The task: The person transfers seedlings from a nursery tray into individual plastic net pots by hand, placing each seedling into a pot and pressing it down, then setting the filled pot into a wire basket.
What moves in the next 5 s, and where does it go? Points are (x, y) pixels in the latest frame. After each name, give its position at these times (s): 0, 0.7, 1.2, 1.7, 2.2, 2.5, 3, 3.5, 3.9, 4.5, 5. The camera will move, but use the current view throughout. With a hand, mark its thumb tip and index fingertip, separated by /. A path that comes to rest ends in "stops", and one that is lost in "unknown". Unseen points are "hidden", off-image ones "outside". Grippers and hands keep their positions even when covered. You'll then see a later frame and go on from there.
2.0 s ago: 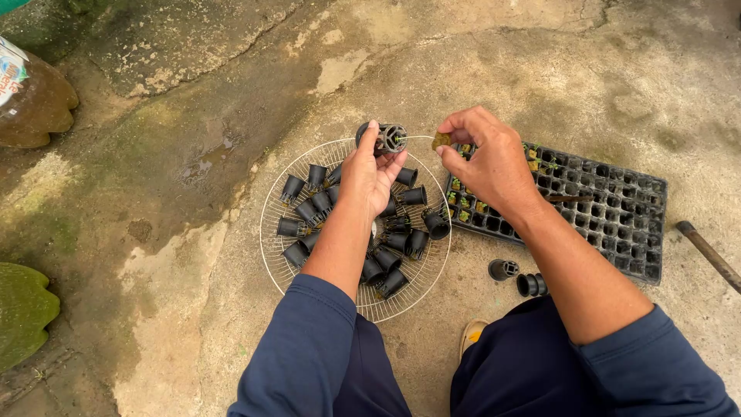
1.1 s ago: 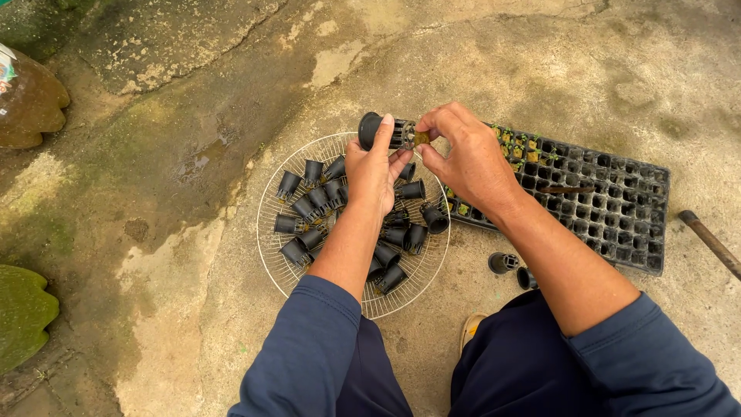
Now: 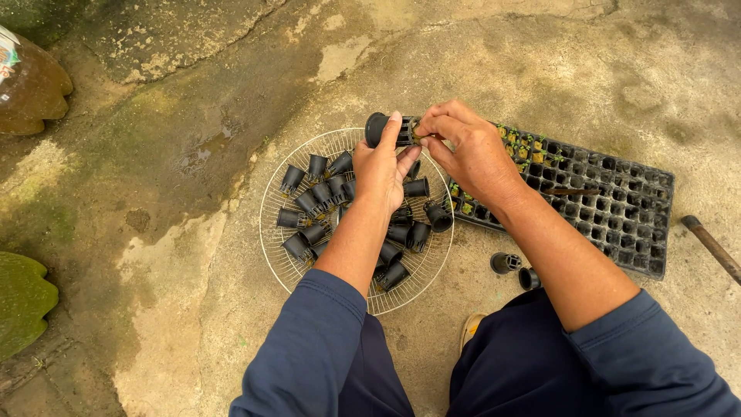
black plastic net pot: (391, 130) (396, 125) (391, 128) (396, 123) (393, 128) (393, 127) (386, 128) (386, 130) (387, 131) (389, 122) (396, 115)
left hand: (395, 116)/(390, 129) (408, 117)/(386, 122) (402, 111)/(393, 126) (398, 112)/(401, 121) (392, 112)/(396, 138) (397, 112)/(399, 138) (404, 109)/(401, 136) (390, 104)/(399, 143) (393, 105)/(401, 146) (392, 101)/(408, 135) (404, 103)/(410, 127)
right hand: (425, 144)/(422, 131) (431, 135)/(437, 126) (421, 146)/(426, 131) (429, 130)/(432, 127) (426, 152)/(430, 134) (427, 138)/(433, 132) (418, 143)/(423, 138) (421, 153)/(421, 136) (422, 142)/(422, 132) (425, 142)/(429, 119) (434, 132)/(438, 125)

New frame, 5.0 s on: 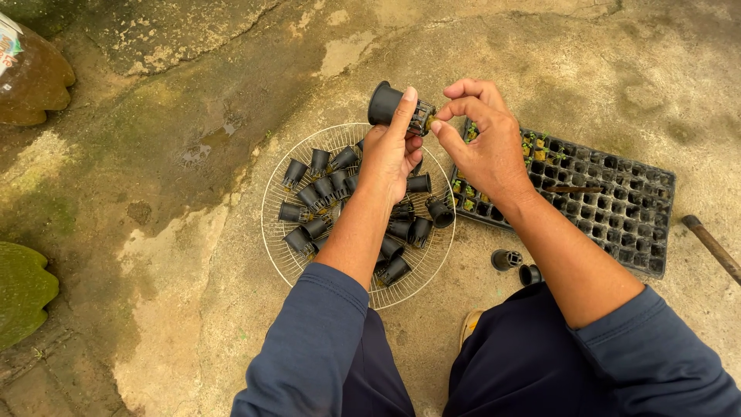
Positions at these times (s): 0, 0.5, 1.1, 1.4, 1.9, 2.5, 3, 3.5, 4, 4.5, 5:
black plastic net pot: (399, 109) (416, 113) (425, 122) (430, 123) (433, 122) (384, 134) (371, 188) (377, 216) hidden hidden hidden
seedling in a rockwool cube: (430, 120) (412, 106) (420, 118) (425, 118) (427, 118) (378, 135) hidden hidden hidden hidden hidden
left hand: (408, 96)/(414, 121) (430, 125)/(414, 83) (427, 129)/(427, 91) (435, 135)/(435, 95) (432, 127)/(432, 94) (373, 156)/(377, 113) (368, 212)/(358, 183) (380, 236)/(367, 216) (389, 225)/(373, 211) (514, 167)/(511, 143) (548, 191)/(544, 169)
right hand: (437, 127)/(442, 119) (484, 111)/(482, 94) (404, 170)/(432, 119) (402, 160)/(446, 123) (402, 151)/(446, 129) (383, 160)/(386, 105) (381, 199)/(368, 174) (393, 220)/(374, 205) (382, 217)/(372, 205) (516, 160)/(512, 143) (566, 177)/(608, 151)

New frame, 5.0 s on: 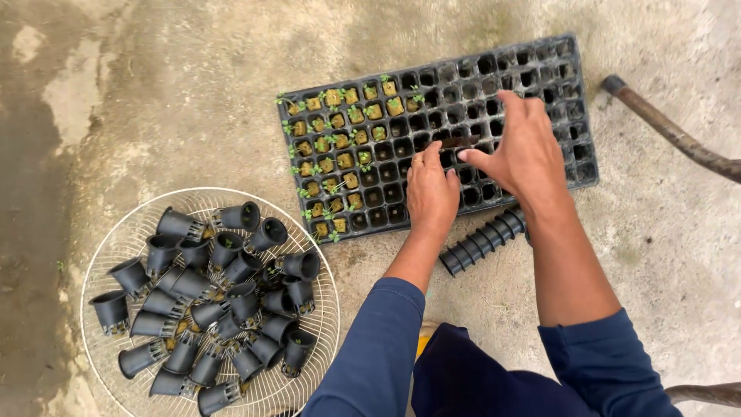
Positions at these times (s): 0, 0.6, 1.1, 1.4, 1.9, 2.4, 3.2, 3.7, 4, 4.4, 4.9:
black plastic net pot: (427, 271) (427, 271) (427, 271) (427, 271) (427, 271) (427, 271) (422, 255) (420, 246) (311, 186) (176, 216) (170, 230)
seedling in a rockwool cube: (395, 107) (395, 107) (395, 107) (395, 107) (396, 108) (401, 126) (435, 141) (420, 157) (363, 183) (167, 317) (142, 389)
flat brown stick: (463, 141) (448, 117) (434, 100) (427, 105) (442, 111) (464, 150) (480, 147) (494, 145) stops
left hand: (452, 172)/(436, 142) (405, 142)/(394, 134) (396, 123)/(387, 127) (393, 126)/(386, 129) (400, 117)/(387, 112) (402, 136)/(392, 134) (440, 241)/(429, 232) (414, 261)/(407, 234) (318, 194)/(302, 163) (147, 225)/(138, 197) (116, 238)/(156, 223)
right hand: (464, 157)/(507, 93) (470, 109)/(466, 108) (442, 96)/(443, 92) (431, 102)/(433, 97) (466, 109)/(456, 109) (490, 137)/(487, 137) (437, 152)/(446, 130) (423, 167)/(423, 143) (372, 186)/(354, 168) (192, 307)/(148, 311) (190, 364)/(128, 389)

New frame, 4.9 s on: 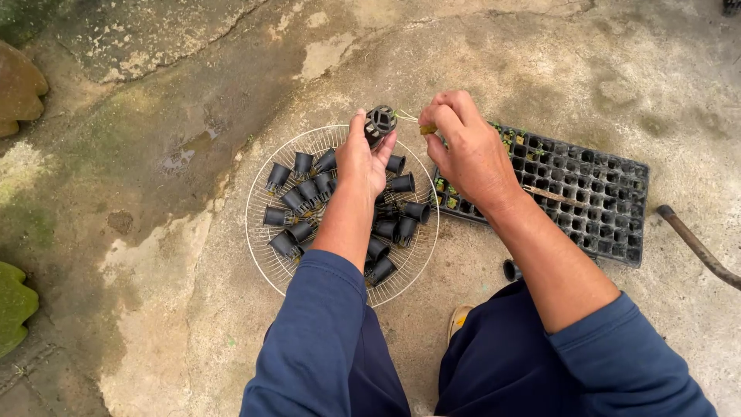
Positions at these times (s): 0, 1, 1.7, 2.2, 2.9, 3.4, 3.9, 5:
black plastic net pot: (379, 125) (378, 119) (377, 119) (381, 117) (389, 118) (389, 116) (391, 118) (392, 111)
seedling in a rockwool cube: (427, 127) (416, 120) stops
left hand: (359, 110)/(372, 119) (365, 104)/(374, 119) (369, 104)/(379, 115) (376, 102)/(380, 114) (388, 104)/(383, 117) (390, 104)/(385, 117) (390, 104)/(390, 117) (395, 100)/(380, 109)
right hand: (432, 142)/(427, 122) (428, 129)/(421, 120) (432, 128)/(421, 116) (438, 125)/(423, 115) (427, 128)/(421, 106) (419, 124)/(418, 104) (418, 123)/(417, 115) (421, 119)/(429, 105)

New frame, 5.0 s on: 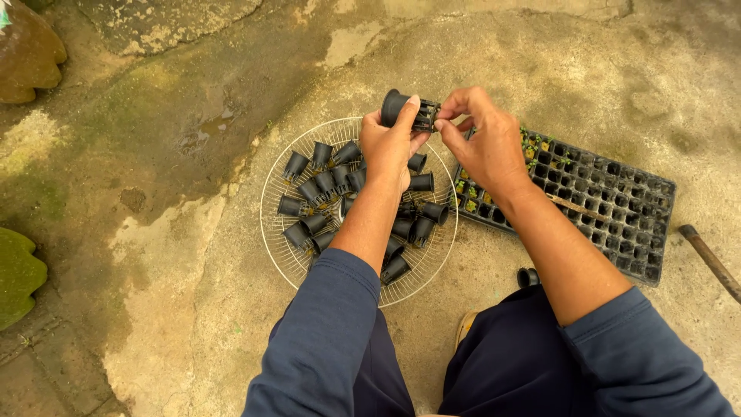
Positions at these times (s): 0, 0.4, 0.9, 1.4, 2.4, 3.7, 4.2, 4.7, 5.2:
left hand: (413, 99)/(396, 108) (415, 99)/(395, 105) (415, 102)/(406, 113) (413, 93)/(407, 110) (424, 102)/(422, 111) (417, 90)/(414, 107) (423, 93)/(420, 111) (423, 94)/(412, 106) (429, 93)/(410, 102)
right hand: (440, 121)/(449, 107) (442, 123)/(457, 96) (441, 130)/(447, 122) (438, 146)/(437, 123) (451, 113)/(454, 108) (445, 130)/(445, 110) (449, 122)/(451, 111) (453, 119)/(457, 107) (452, 116)/(466, 100)

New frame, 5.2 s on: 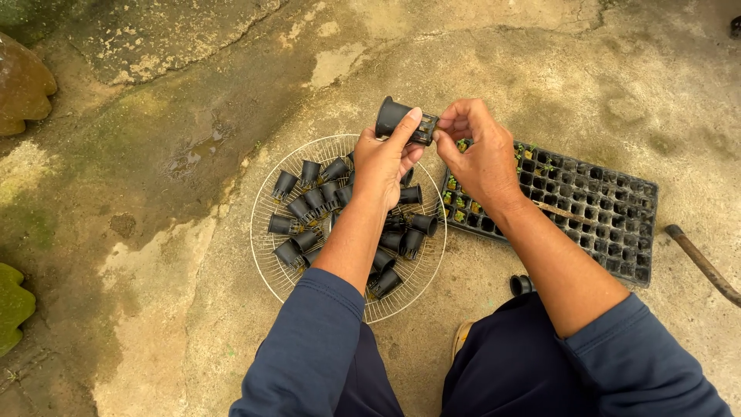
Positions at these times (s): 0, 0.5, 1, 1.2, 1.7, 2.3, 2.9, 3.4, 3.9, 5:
black plastic net pot: (405, 123) (404, 112) (395, 107) (388, 113) (404, 114) (430, 132) (373, 168) (320, 191) (317, 223) (349, 304)
seedling in a rockwool cube: (435, 132) (434, 127) (419, 126) (387, 108) (399, 106) hidden hidden hidden hidden hidden
left hand: (414, 113)/(397, 122) (409, 111)/(397, 113) (410, 122)/(389, 99) (401, 128)/(378, 90) (421, 114)/(384, 97) (412, 129)/(402, 108) (374, 180)/(357, 149) (331, 205)/(310, 197) (330, 233)/(321, 230) (342, 290)/(343, 282)
right hand: (437, 134)/(448, 118) (443, 144)/(451, 120) (437, 158)/(434, 134) (456, 137)/(462, 107) (421, 157)/(438, 117) (419, 159)/(437, 99) (369, 182)/(375, 139) (309, 195)/(318, 172) (321, 225)/(333, 207) (351, 322)/(349, 287)

